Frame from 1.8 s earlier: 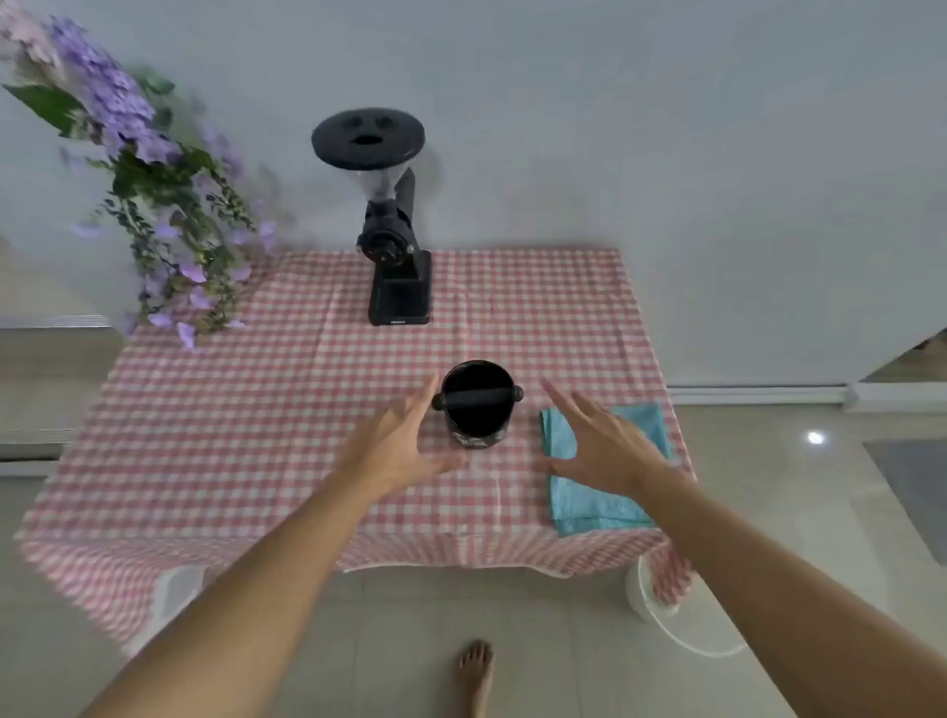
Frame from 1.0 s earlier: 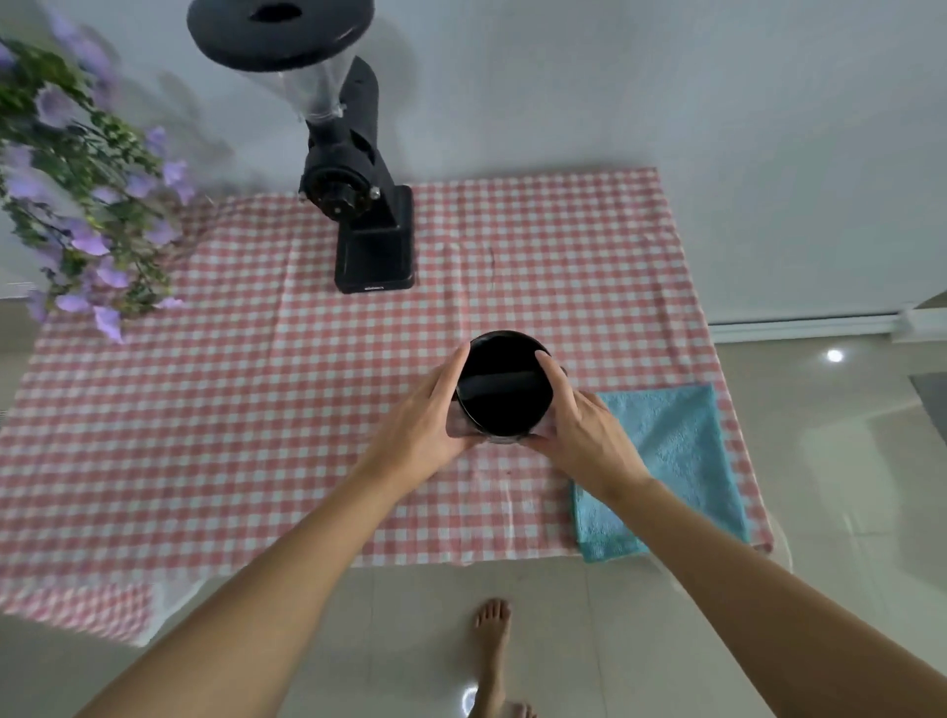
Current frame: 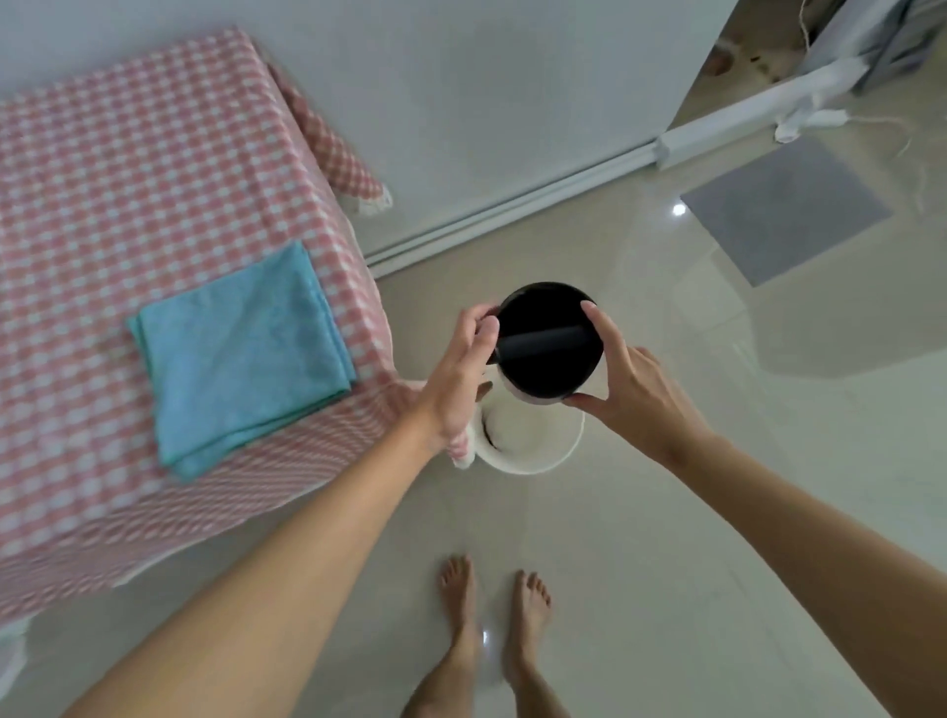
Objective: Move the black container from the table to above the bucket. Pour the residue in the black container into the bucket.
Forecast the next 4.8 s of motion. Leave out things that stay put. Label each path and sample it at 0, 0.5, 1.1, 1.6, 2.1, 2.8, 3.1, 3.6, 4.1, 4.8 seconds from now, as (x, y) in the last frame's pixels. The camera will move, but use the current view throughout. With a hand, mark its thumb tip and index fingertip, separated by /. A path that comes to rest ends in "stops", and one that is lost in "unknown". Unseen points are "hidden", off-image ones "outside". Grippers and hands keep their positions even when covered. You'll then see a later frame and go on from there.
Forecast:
black container with crossbar: (545, 342) (532, 390) (526, 404) (515, 401) (517, 408) (515, 407) (515, 407) (516, 408) (518, 408) (609, 356)
left hand: (493, 320)/(508, 317) (501, 365)/(511, 371) (512, 397)/(518, 396) (509, 407)/(500, 383) (514, 441)/(523, 397) (498, 431)/(523, 404) (496, 428)/(524, 405) (496, 428)/(526, 406) (513, 439)/(523, 398) (578, 331)/(582, 351)
right hand: (564, 397)/(590, 303) (547, 428)/(555, 365) (540, 438)/(547, 380) (564, 452)/(571, 422) (562, 448)/(574, 418) (560, 447)/(572, 416) (559, 449)/(572, 417) (559, 448)/(572, 417) (559, 450)/(573, 415) (601, 411)/(655, 308)

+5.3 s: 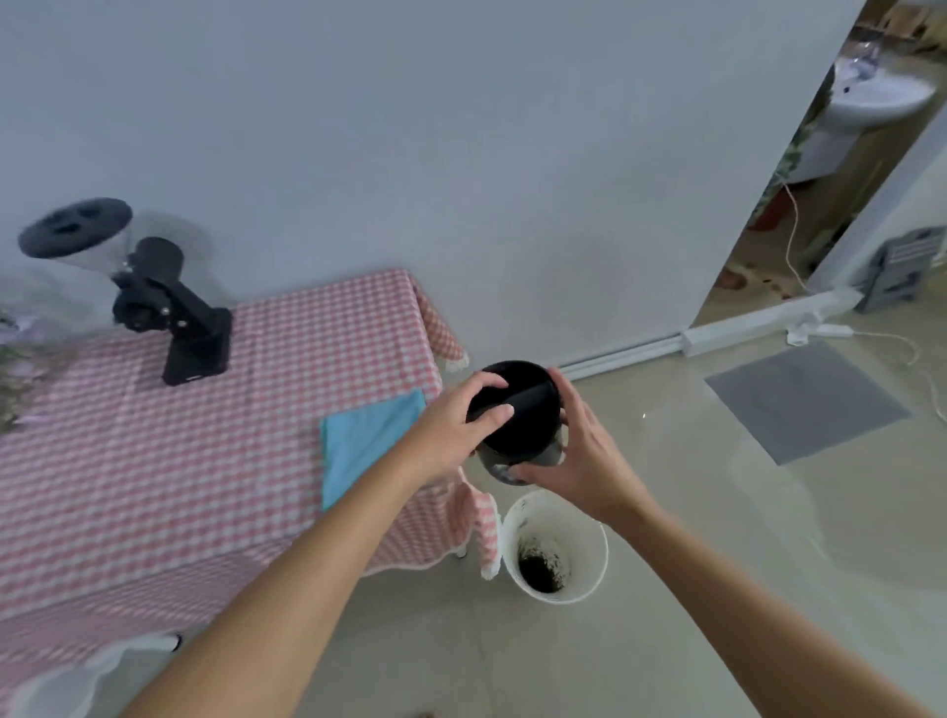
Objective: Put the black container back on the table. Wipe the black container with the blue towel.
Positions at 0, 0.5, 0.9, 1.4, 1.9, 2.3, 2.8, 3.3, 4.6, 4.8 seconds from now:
black container with crossbar: (518, 420) (322, 416) (210, 391) (211, 379) (218, 352) (178, 303) (155, 296) (132, 298) (100, 392) (107, 376)
blue towel: (367, 441) (367, 441) (367, 441) (362, 450) (204, 325) (179, 287) (137, 283) (104, 290) (172, 321) (171, 325)
left hand: (509, 406)/(509, 386) (316, 422)/(320, 414) (192, 388)/(199, 391) (189, 374)/(200, 376) (199, 342)/(208, 353) (180, 304)/(189, 329) (145, 290)/(161, 308) (128, 281)/(143, 301) (93, 354)/(117, 355) (101, 347)/(117, 348)
right hand: (509, 472)/(547, 367) (319, 464)/(332, 356) (380, 442)/(432, 415) (383, 456)/(395, 422) (224, 346)/(199, 307) (130, 335)/(126, 319) (120, 284)/(153, 245) (82, 298)/(139, 251) (125, 336)/(115, 342) (130, 329)/(134, 341)

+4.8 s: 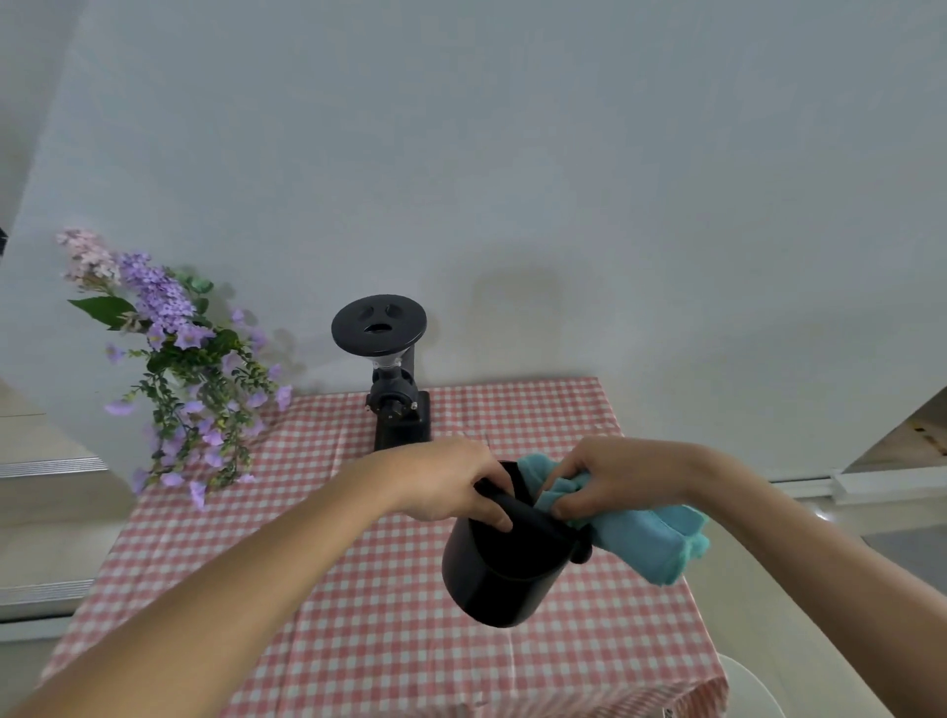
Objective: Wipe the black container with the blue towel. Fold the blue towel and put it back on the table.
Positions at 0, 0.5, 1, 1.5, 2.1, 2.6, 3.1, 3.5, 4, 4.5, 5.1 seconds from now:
black container with crossbar: (509, 551) (512, 534) (555, 495) (545, 476) (521, 452) (492, 470) (473, 503) (465, 532) (454, 550) (468, 542) (457, 546)
blue towel: (629, 529) (628, 533) (609, 556) (611, 521) (554, 487) (534, 522) (604, 556) (607, 544) (605, 591) (607, 595) (604, 612)
left hand: (513, 519)/(504, 510) (516, 507)/(511, 500) (540, 466)/(547, 461) (532, 449)/(519, 459) (518, 437)/(493, 459) (487, 452)/(468, 467) (466, 486)/(457, 488) (460, 516)/(455, 517) (447, 540)/(443, 532) (460, 543)/(458, 530) (458, 559)/(450, 536)
right hand: (551, 508)/(538, 515) (554, 488)/(539, 494) (584, 556)/(555, 519) (598, 432)/(570, 436) (508, 492)/(545, 452) (513, 494)/(520, 482) (584, 536)/(583, 520) (626, 571)/(603, 521) (566, 660)/(567, 592) (550, 684)/(551, 608) (655, 593)/(685, 565)

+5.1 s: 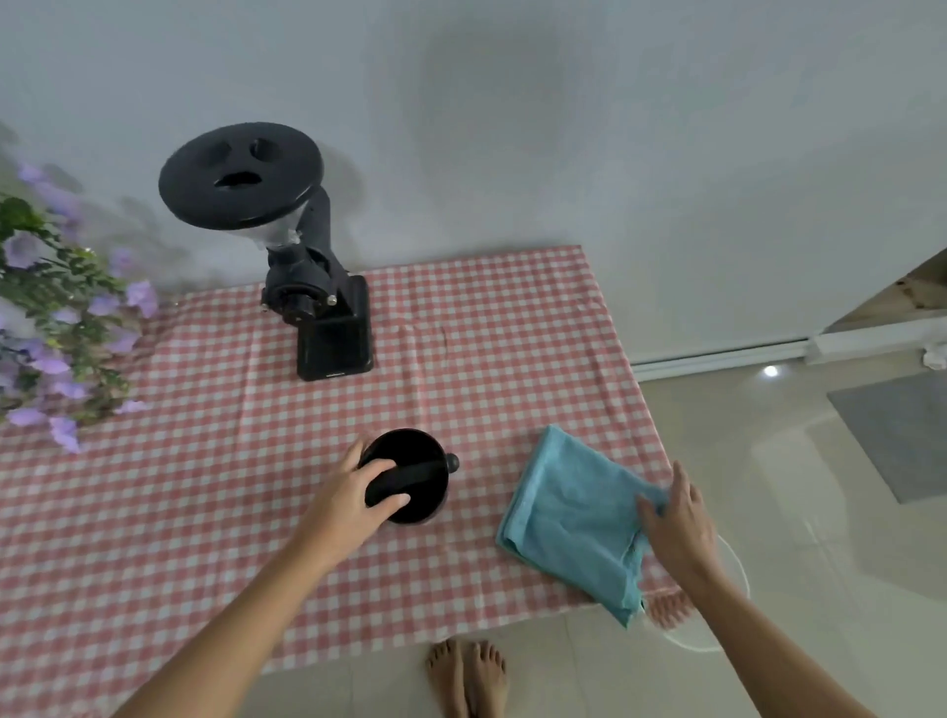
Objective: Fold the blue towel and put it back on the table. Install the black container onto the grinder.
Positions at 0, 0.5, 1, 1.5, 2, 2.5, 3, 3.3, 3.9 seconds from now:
black container with crossbar: (405, 475) (402, 476) (402, 476) (402, 476) (402, 476) (402, 476) (389, 462) (332, 409) (321, 389)
blue towel: (582, 520) (587, 520) (583, 525) (611, 515) (607, 506) (621, 497) stops
left hand: (406, 492)/(396, 462) (561, 471)/(551, 442) (539, 503)/(551, 454) (588, 565)/(562, 485) (592, 569)/(553, 489) (395, 551)/(342, 475) (394, 513)/(346, 436) (337, 458)/(287, 384) (321, 435)/(277, 362)
right hand: (642, 502)/(678, 467) (641, 499)/(657, 498) (626, 524)/(661, 492) (661, 496)/(637, 451) (636, 477)/(637, 437) (435, 542)/(449, 453) (403, 511)/(425, 423) (345, 451)/(361, 370) (337, 428)/(355, 354)

